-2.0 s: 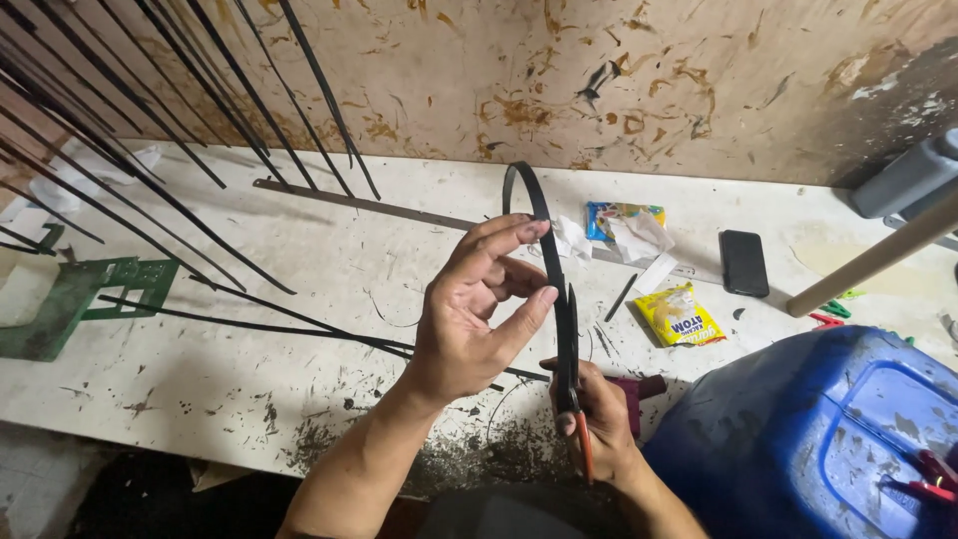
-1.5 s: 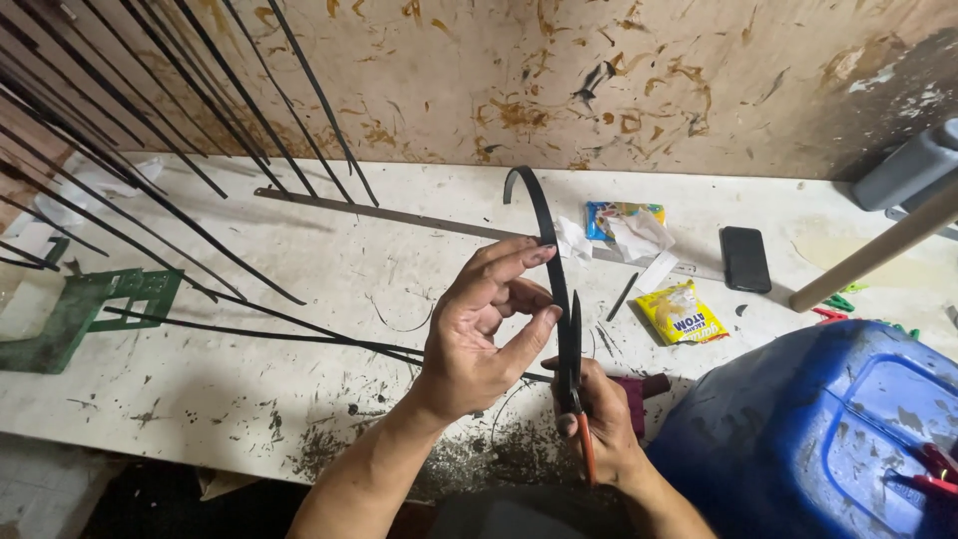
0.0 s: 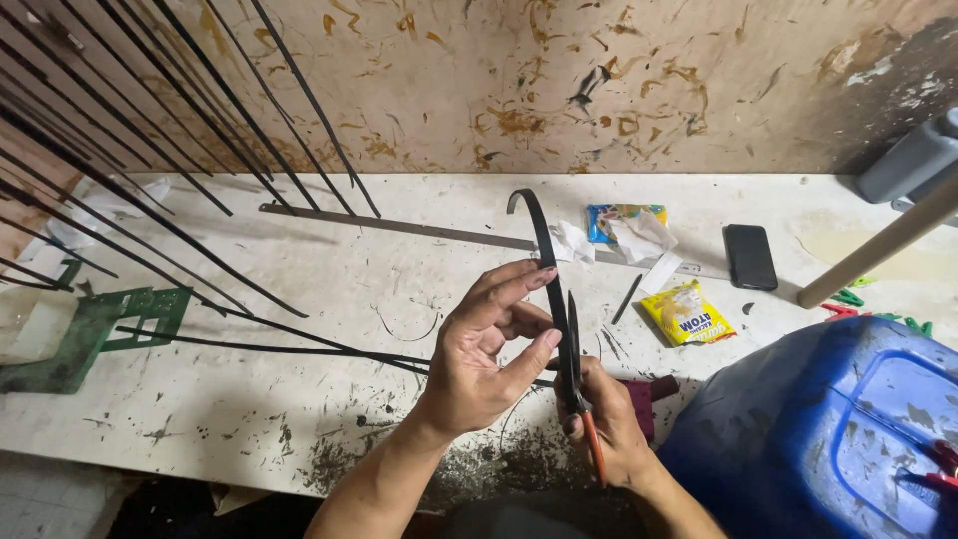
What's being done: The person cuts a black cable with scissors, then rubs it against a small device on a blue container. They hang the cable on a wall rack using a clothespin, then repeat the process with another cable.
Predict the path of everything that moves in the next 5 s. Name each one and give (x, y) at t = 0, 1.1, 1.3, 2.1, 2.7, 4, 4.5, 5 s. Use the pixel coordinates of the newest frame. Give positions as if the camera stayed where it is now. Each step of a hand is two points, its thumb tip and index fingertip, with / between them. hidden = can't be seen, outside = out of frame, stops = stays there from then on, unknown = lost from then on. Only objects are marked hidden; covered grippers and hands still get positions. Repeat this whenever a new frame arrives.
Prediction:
black flat cable strip: (555, 293) (516, 285) (516, 282) (535, 296) (543, 323) (599, 376) (577, 379) (538, 355)
scissors with orange handles: (579, 398) (540, 347) (542, 356) (566, 388) stops
left hand: (555, 340)/(549, 279) (512, 285)/(500, 243) (507, 281)/(494, 239) (542, 309)/(524, 250) (559, 337)/(543, 292) (608, 393)/(607, 380) (599, 414)/(599, 396) (539, 366)/(541, 351)
right hand: (569, 416)/(553, 389) (532, 344)/(549, 332) (536, 352)/(543, 348) (583, 358)/(571, 354) (607, 391)/(599, 382) (685, 449)/(647, 453) (679, 461)/(668, 508) (657, 455)/(622, 449)

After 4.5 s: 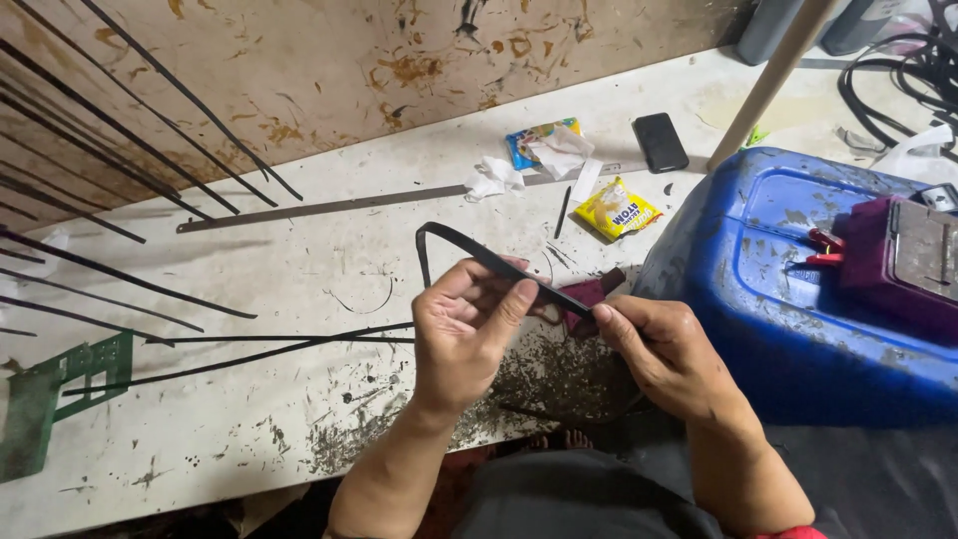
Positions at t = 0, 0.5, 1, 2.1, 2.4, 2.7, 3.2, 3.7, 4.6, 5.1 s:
black flat cable strip: (506, 269) (464, 257) (450, 247) (452, 235) (483, 247) (461, 230) (472, 229) (480, 232) (525, 250) (579, 247)
left hand: (527, 288)/(525, 274) (464, 263)/(465, 251) (445, 257)/(440, 246) (450, 235)/(451, 229) (518, 252)/(515, 245) (471, 229)/(468, 219) (465, 224)/(464, 215) (468, 219)/(464, 208) (541, 255)/(537, 236) (577, 249)/(564, 230)
right hand: (611, 313)/(614, 356) (589, 311)/(561, 318) (577, 296)/(552, 288) (585, 270)/(559, 267) (570, 263)/(545, 267) (582, 258)/(560, 263) (600, 269)/(573, 277) (613, 283)/(591, 296) (657, 309)/(630, 313) (756, 330)/(734, 314)

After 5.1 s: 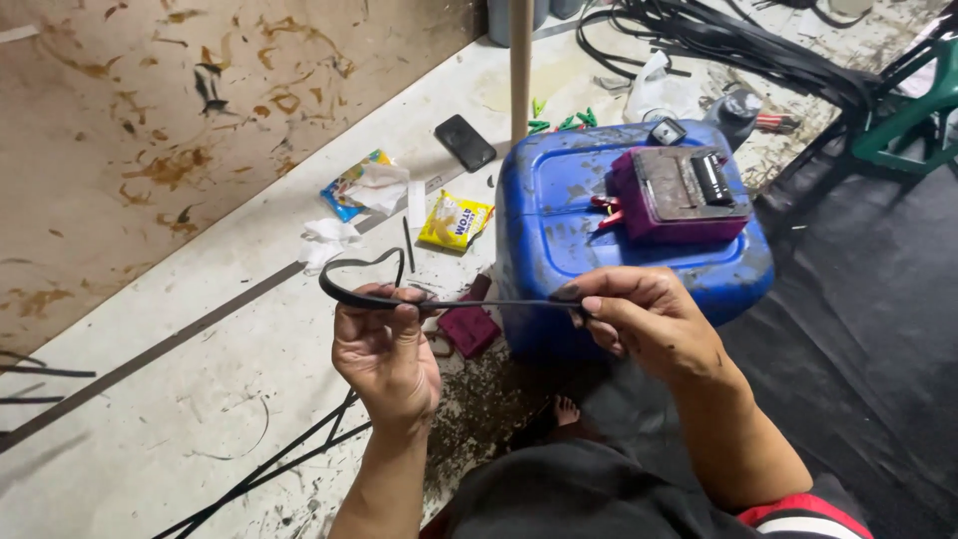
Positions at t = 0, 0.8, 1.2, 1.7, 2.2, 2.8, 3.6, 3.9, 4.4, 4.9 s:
black flat cable strip: (404, 302) (658, 169) (665, 163) (678, 169) (666, 174) (666, 174) (706, 172) stops
left hand: (405, 305)/(383, 291) (644, 178)/(648, 171) (657, 166)/(657, 162) (670, 175)/(672, 167) (654, 175)/(660, 164) (653, 176)/(652, 171) (701, 172)/(697, 173) (692, 169)/(687, 179) (685, 170)/(687, 182) (690, 172)/(676, 187)
right hand: (590, 303)/(568, 296) (732, 157)/(716, 152) (744, 132)/(717, 125) (728, 150)/(720, 144) (710, 172)/(703, 167) (713, 171)/(706, 171) (738, 168)/(726, 171) (755, 169)/(743, 167) (769, 167)/(742, 170) (777, 170)/(748, 173)

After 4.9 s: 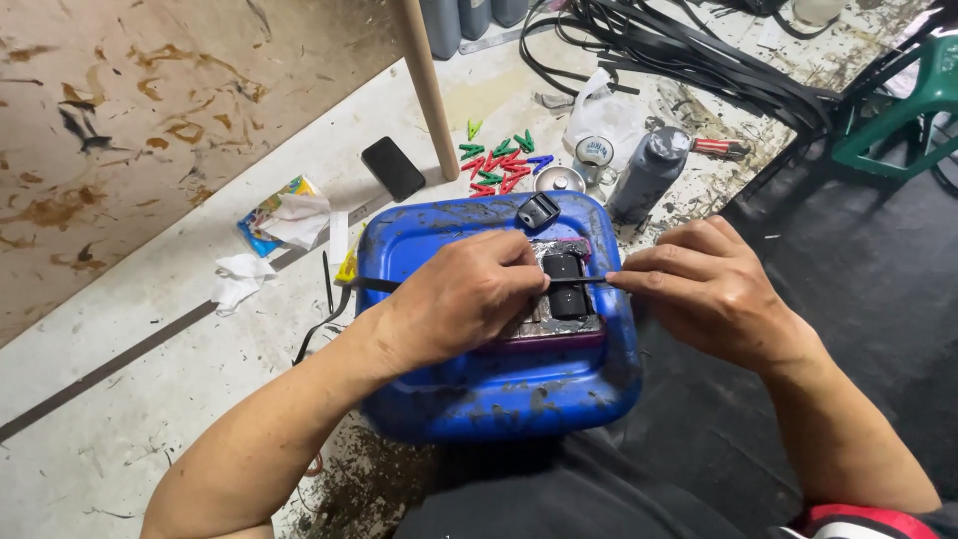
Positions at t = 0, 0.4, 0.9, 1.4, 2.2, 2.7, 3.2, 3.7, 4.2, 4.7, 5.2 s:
right hand: (640, 281)/(611, 281) (643, 279)/(611, 276) (600, 285)/(577, 279) (598, 290)/(576, 280) (604, 280)/(585, 286) (599, 281)/(581, 288) (596, 282)/(581, 289) (592, 282)/(580, 290) (592, 284)/(580, 289) (586, 286)/(580, 292) (601, 282)/(597, 290)

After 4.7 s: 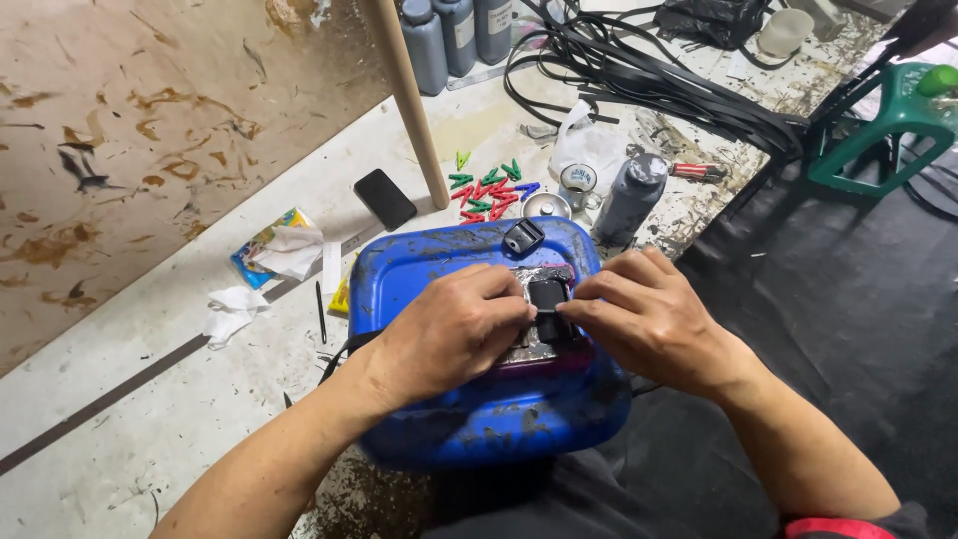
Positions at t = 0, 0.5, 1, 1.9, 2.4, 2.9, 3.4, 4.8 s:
black flat cable strip: (546, 310) (556, 311) (559, 312) (558, 311) (566, 309) (570, 311) (570, 309) (546, 314)
right hand: (571, 309)/(566, 315) (584, 305)/(581, 313) (592, 307)/(591, 315) (588, 306)/(589, 313) (602, 305)/(606, 309) (605, 308)/(608, 312) (599, 306)/(602, 306) (560, 308)/(563, 310)

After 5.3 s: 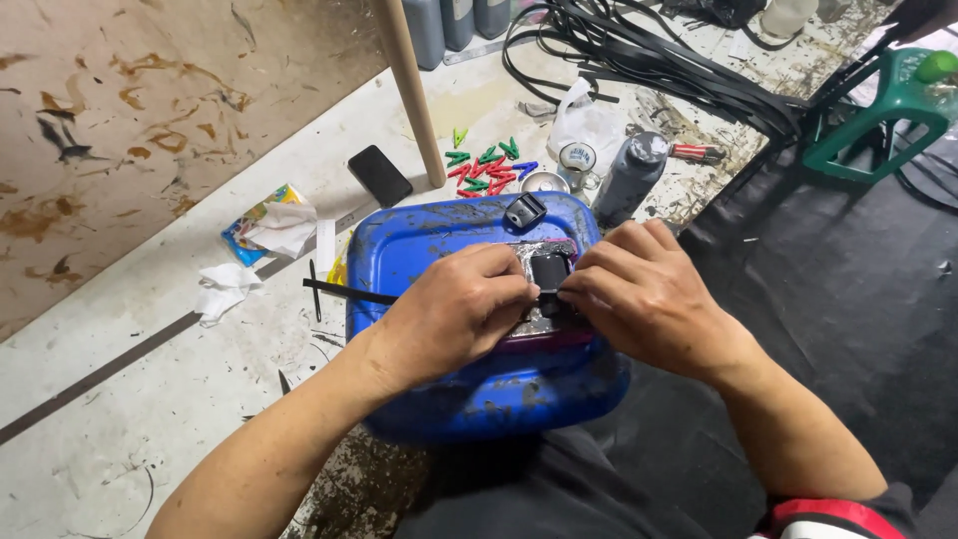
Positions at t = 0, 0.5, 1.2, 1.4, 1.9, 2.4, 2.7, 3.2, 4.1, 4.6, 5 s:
black flat cable strip: (549, 292) (561, 291) (542, 295) (564, 293) (560, 292) (548, 295) (555, 292) (566, 292) (599, 288) (613, 285) (643, 286)
left hand: (522, 297)/(523, 309) (522, 300)/(523, 308) (522, 300)/(521, 312) (521, 300)/(522, 312) (519, 300)/(516, 311) (520, 300)/(520, 307) (517, 297)/(518, 309) (505, 301)/(507, 305) (544, 288)/(527, 297) (544, 283)/(531, 290) (567, 277)/(558, 281)
right hand: (564, 285)/(572, 289) (589, 282)/(592, 289) (555, 287)/(563, 292) (596, 284)/(603, 287) (586, 283)/(593, 288) (564, 289)/(572, 291) (583, 282)/(589, 289) (594, 284)/(604, 290) (624, 288)/(646, 292) (641, 284)/(669, 287) (677, 285)/(697, 288)

